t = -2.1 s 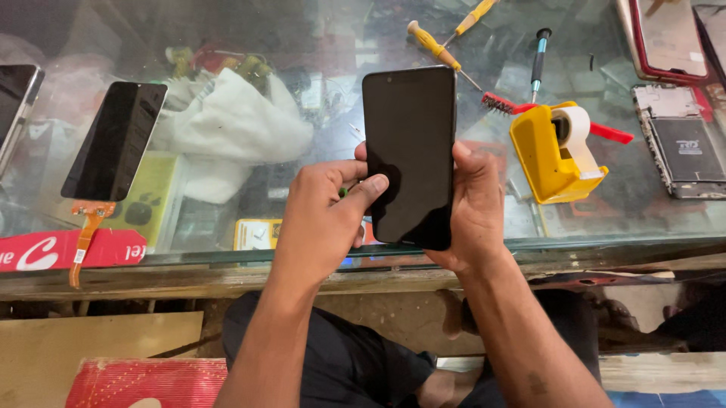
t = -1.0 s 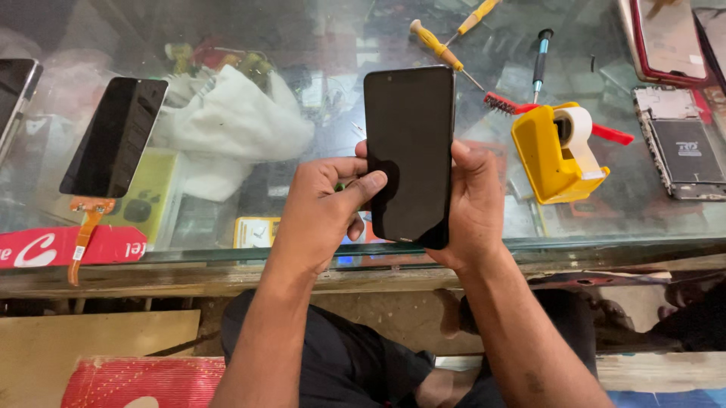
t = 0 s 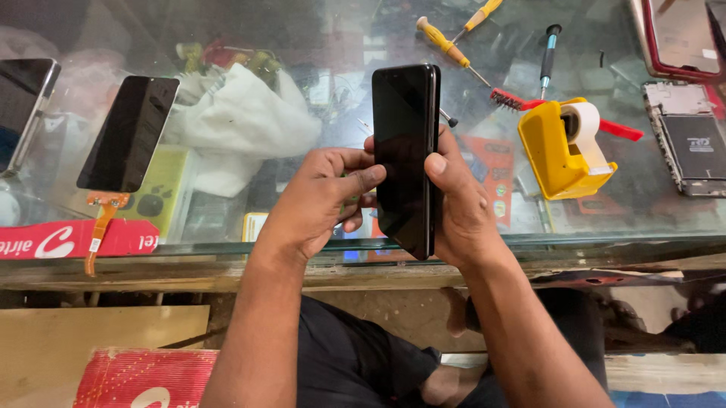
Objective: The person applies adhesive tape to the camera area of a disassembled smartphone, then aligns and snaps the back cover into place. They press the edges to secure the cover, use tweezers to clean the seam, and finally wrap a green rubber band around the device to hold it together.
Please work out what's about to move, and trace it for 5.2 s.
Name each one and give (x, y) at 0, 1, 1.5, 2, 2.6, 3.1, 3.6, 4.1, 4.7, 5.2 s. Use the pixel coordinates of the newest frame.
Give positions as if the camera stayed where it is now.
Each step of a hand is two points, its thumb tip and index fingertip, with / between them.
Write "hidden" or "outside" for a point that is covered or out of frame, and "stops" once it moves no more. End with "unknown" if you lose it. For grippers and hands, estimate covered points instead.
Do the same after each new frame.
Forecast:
black smartphone: (406, 159) (410, 146) (417, 144) (415, 147) (429, 151) (400, 171) (400, 165) (400, 167) (390, 177) (380, 199)
green rubber band: hidden hidden (348, 173) (346, 176) (342, 143) (343, 147) (344, 150) (345, 153) (336, 129) (330, 110)
left hand: (380, 169)/(388, 175) (386, 162)/(395, 170) (389, 160)/(396, 169) (385, 157)/(384, 159) (334, 141)/(350, 120) (361, 154)/(361, 144) (354, 157)/(356, 145) (347, 142)/(352, 127) (356, 151)/(352, 143) (342, 96)/(332, 98)
right hand: (436, 158)/(401, 121) (446, 141)/(427, 120) (466, 127)/(428, 110) (432, 140)/(395, 128) (453, 126)/(408, 136) (421, 147)/(393, 157) (423, 145)/(406, 157) (423, 143)/(403, 156) (409, 159)/(389, 167) (401, 190)/(379, 178)

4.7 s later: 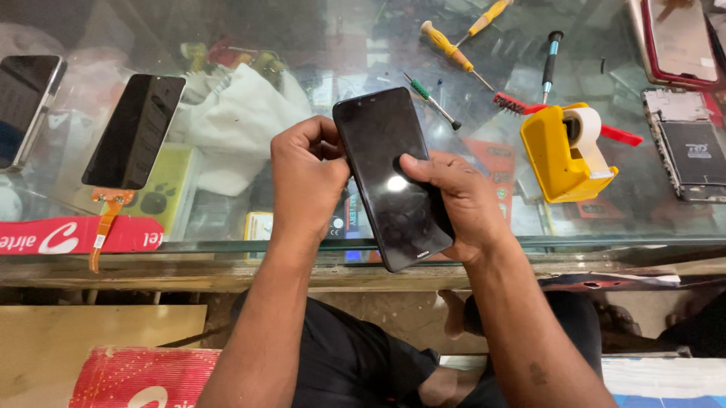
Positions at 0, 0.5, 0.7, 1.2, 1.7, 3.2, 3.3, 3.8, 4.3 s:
black smartphone: (394, 178) (384, 200) (374, 202) (378, 164) (380, 162) (373, 149) (375, 153) (365, 153) (382, 150)
green rubber band: (342, 130) (335, 111) (335, 55) (396, 142) (386, 149) (377, 137) (380, 139) (370, 141) (380, 138)
left hand: (360, 152)/(357, 144) (348, 97)/(337, 99) (338, 41)/(303, 89) (361, 146)/(363, 154) (371, 130)/(381, 132) (427, 120)/(375, 80) (427, 133)/(386, 84) (396, 127)/(380, 91) (391, 59)/(386, 9)
right hand: (413, 160)/(393, 168) (405, 191)/(382, 179) (383, 195)/(362, 157) (388, 167)/(399, 118) (410, 141)/(388, 141) (406, 146)/(396, 125) (406, 141)/(397, 140) (393, 141)/(396, 157) (400, 137)/(387, 132)

